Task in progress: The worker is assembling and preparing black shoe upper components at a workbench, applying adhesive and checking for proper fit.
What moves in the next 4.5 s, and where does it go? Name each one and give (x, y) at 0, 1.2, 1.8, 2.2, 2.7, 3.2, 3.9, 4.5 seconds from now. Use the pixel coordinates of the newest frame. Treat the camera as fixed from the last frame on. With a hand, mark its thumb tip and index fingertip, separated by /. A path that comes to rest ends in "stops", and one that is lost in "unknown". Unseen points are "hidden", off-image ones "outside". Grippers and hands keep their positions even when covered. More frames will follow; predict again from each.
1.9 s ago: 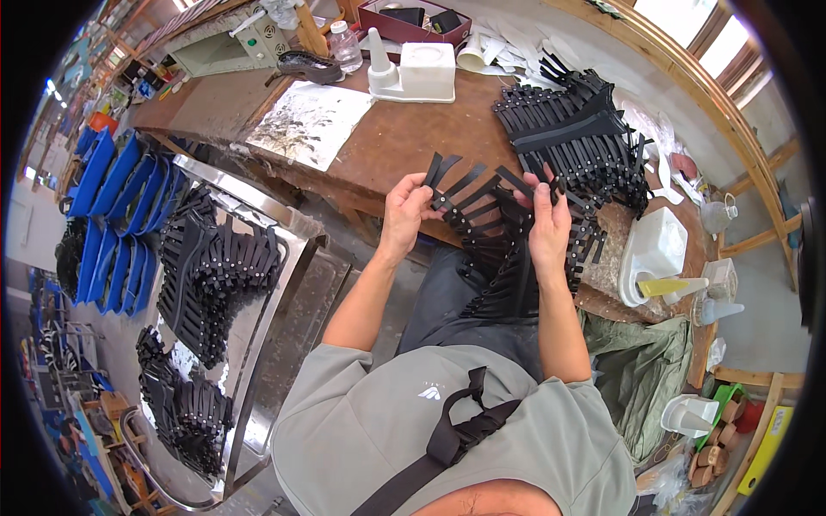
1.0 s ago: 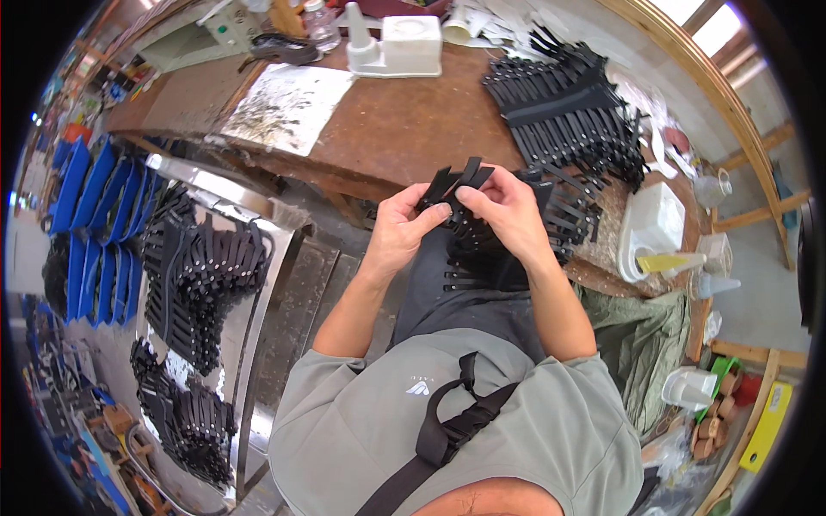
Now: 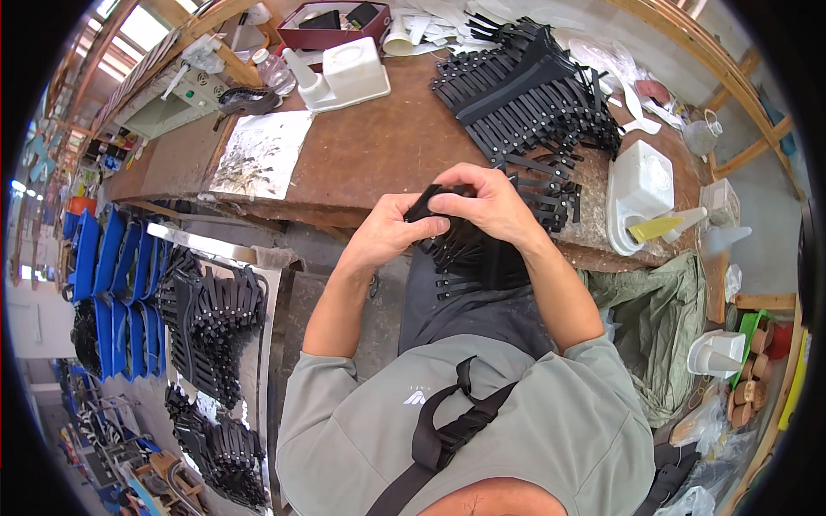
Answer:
black strappy studded shoe upper: (497, 239) (534, 224) (533, 216) (532, 221) (525, 215) (525, 214) (532, 209) (532, 213)
yellow glue brush: (659, 227) (673, 249) (658, 280) (663, 279) (648, 226) (577, 161) (601, 170) (616, 182)
left hand: (441, 223)/(445, 216) (501, 227)/(503, 220) (494, 220)/(499, 212) (510, 220)/(509, 214) (518, 223)/(516, 220) (515, 229)/(526, 219) (516, 220)/(520, 211) (508, 219)/(514, 206)
right hand: (436, 199)/(435, 193) (667, 247)/(673, 236) (659, 272)/(657, 267) (660, 276)/(662, 268) (652, 227)/(647, 210) (562, 172)/(559, 160) (590, 172)/(586, 164) (606, 179)/(600, 171)

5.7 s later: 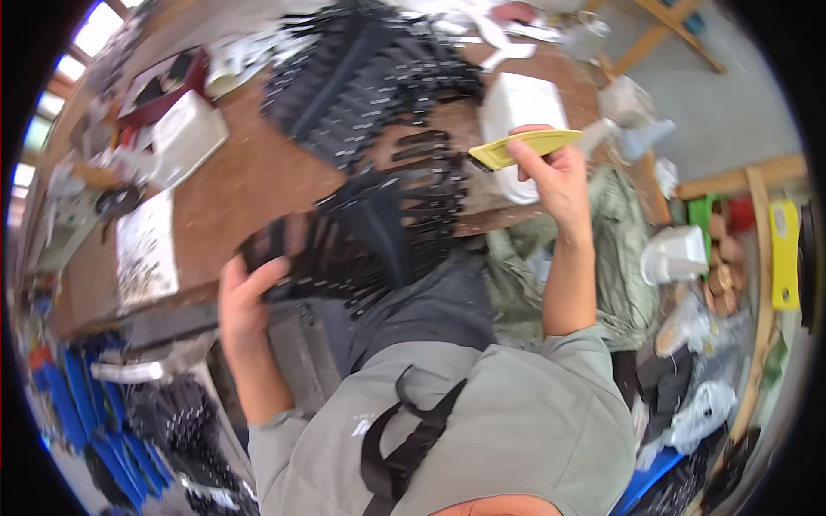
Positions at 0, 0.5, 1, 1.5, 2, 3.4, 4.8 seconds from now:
black strappy studded shoe upper: (374, 230) (372, 236) (367, 256) (365, 260) (364, 262) (384, 271) (395, 256)
yellow glue brush: (523, 148) (548, 161) stops
left hand: (281, 266)/(280, 233) (249, 276)/(248, 260) (267, 274)/(274, 255) (263, 271)/(268, 259) (264, 264)/(272, 253) (335, 253)/(342, 254) (370, 239)/(378, 241)
right hand: (515, 144)/(511, 138) (557, 151)/(581, 138) (302, 232)/(296, 192) (324, 254)/(297, 211) (320, 262)/(296, 247) (333, 238)/(331, 233) (361, 221)/(355, 212)

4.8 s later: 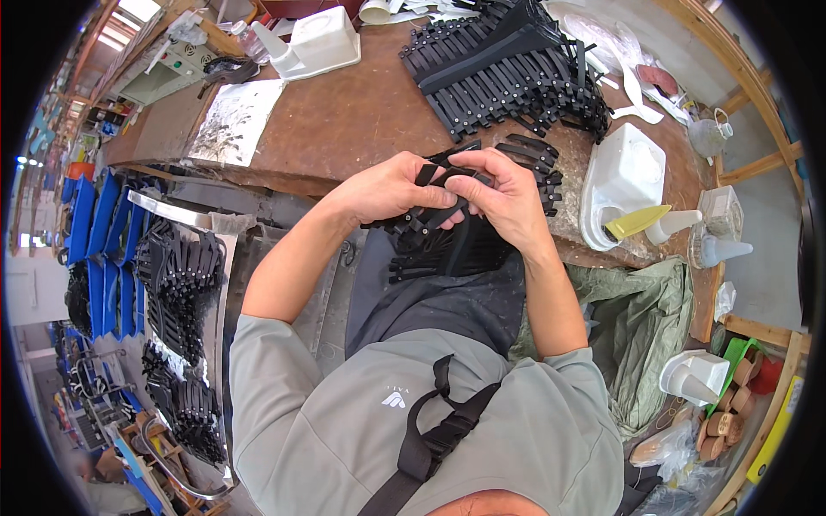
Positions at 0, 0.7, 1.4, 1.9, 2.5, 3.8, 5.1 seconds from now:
black strappy studded shoe upper: (467, 226) (481, 222) (492, 210) (485, 210) (480, 205) (476, 197) (488, 199)
yellow glue brush: (635, 222) (635, 222) (663, 248) (631, 252) (640, 237) (569, 174) (616, 191)
left hand: (454, 200)/(459, 206) (452, 216)/(459, 221) (459, 200)/(464, 197) (463, 200)/(470, 198) (472, 203)/(477, 206) (467, 197)/(472, 198) (453, 203)/(460, 203)
right hand: (455, 179)/(452, 171) (456, 182)/(450, 183) (669, 246)/(674, 243) (638, 251)/(637, 241) (640, 241)/(641, 224) (561, 167)/(557, 159) (610, 183)/(610, 175)

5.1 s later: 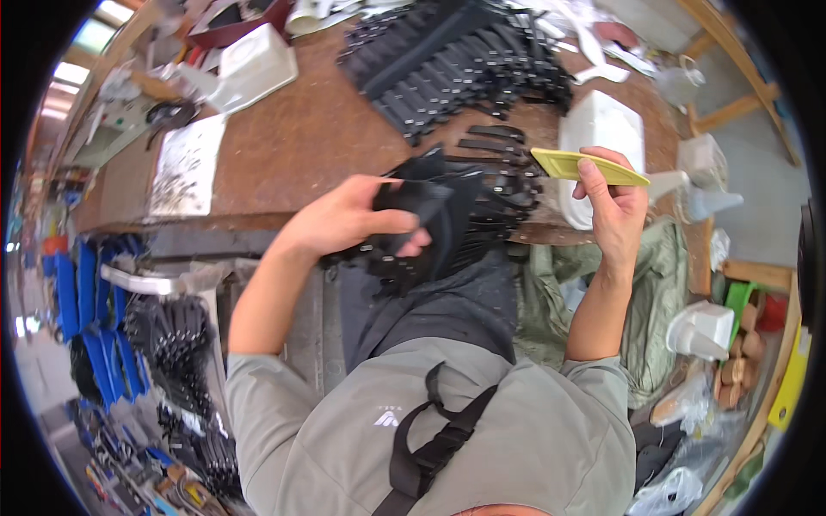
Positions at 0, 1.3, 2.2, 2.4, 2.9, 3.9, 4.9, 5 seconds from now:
black strappy studded shoe upper: (449, 209) (380, 198) (383, 196) (390, 199) (391, 194) (409, 208) (422, 203) (427, 202)
yellow glue brush: (587, 168) (612, 191) stops
left hand: (412, 224)/(420, 219) (384, 151)/(376, 143) (460, 183)/(470, 153) (415, 166)/(410, 146) (469, 202)/(459, 166) (498, 190)/(512, 194) (508, 232)/(514, 224) (515, 227)/(519, 217)
right hand: (580, 162)/(578, 153) (479, 181)/(474, 173) (488, 164)/(476, 157) (491, 174)/(484, 163) (483, 168)/(478, 158) (545, 309)/(540, 282) (507, 203)/(512, 182) (520, 205)/(519, 186)

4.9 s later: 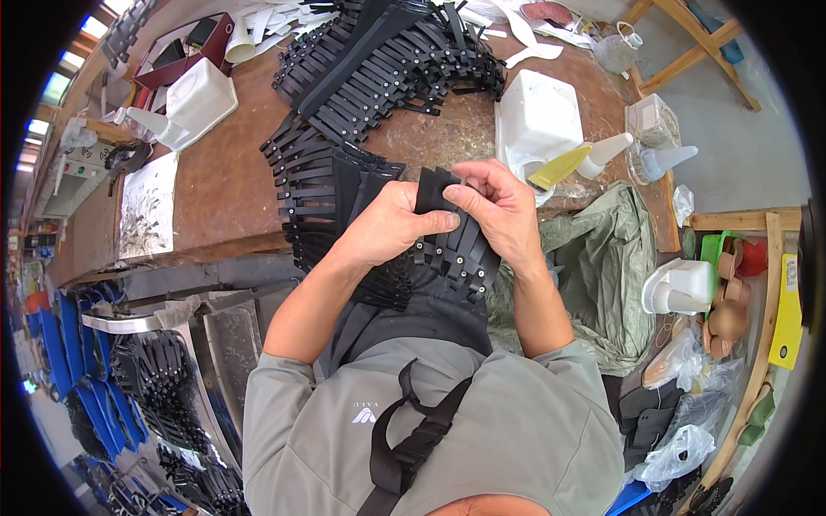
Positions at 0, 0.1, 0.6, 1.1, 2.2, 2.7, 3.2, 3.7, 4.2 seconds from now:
black strappy studded shoe upper: (368, 206) (372, 204) (380, 196) (380, 191) (367, 203) stops
yellow glue brush: (559, 168) (559, 168) (559, 169) (569, 225) (523, 184) (525, 184) (537, 193) (522, 183) (582, 168)
right hand: (451, 194)/(454, 174) (464, 195)/(462, 177) (558, 161)/(567, 156) (562, 223)/(564, 208) (515, 186)/(513, 170) (511, 190)/(507, 174) (526, 197)/(521, 182) (515, 173)/(509, 155) (576, 161)/(577, 158)

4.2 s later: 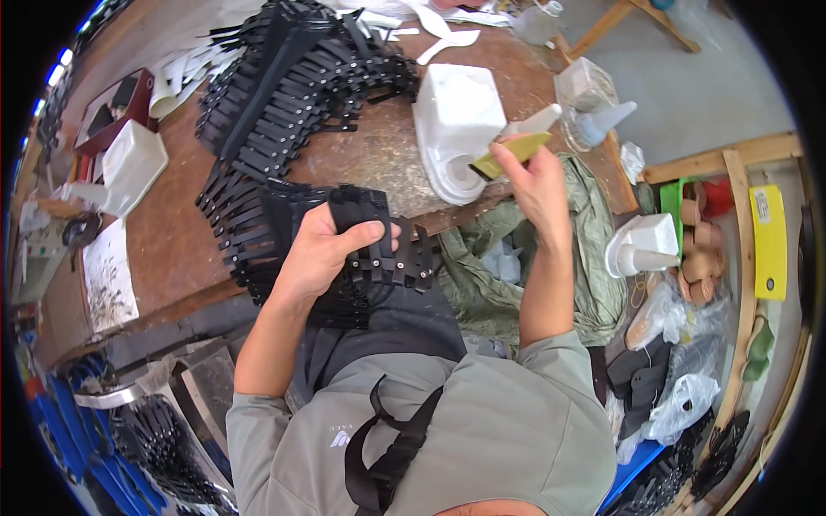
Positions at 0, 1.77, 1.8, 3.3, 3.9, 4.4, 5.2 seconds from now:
yellow glue brush: (510, 155) (490, 162) (490, 162) (535, 199) (476, 228) (492, 218) (487, 218)
left hand: (381, 227)/(385, 222) (418, 236)/(424, 230) (418, 237)/(424, 232) (415, 242)/(417, 241) (423, 250)/(430, 240) stops
right hand: (506, 147)/(508, 143) (411, 273)/(412, 269) (412, 278)/(416, 275) (526, 190)/(525, 185) (468, 218)/(465, 196) (477, 203)/(474, 186) (481, 200)/(473, 185)

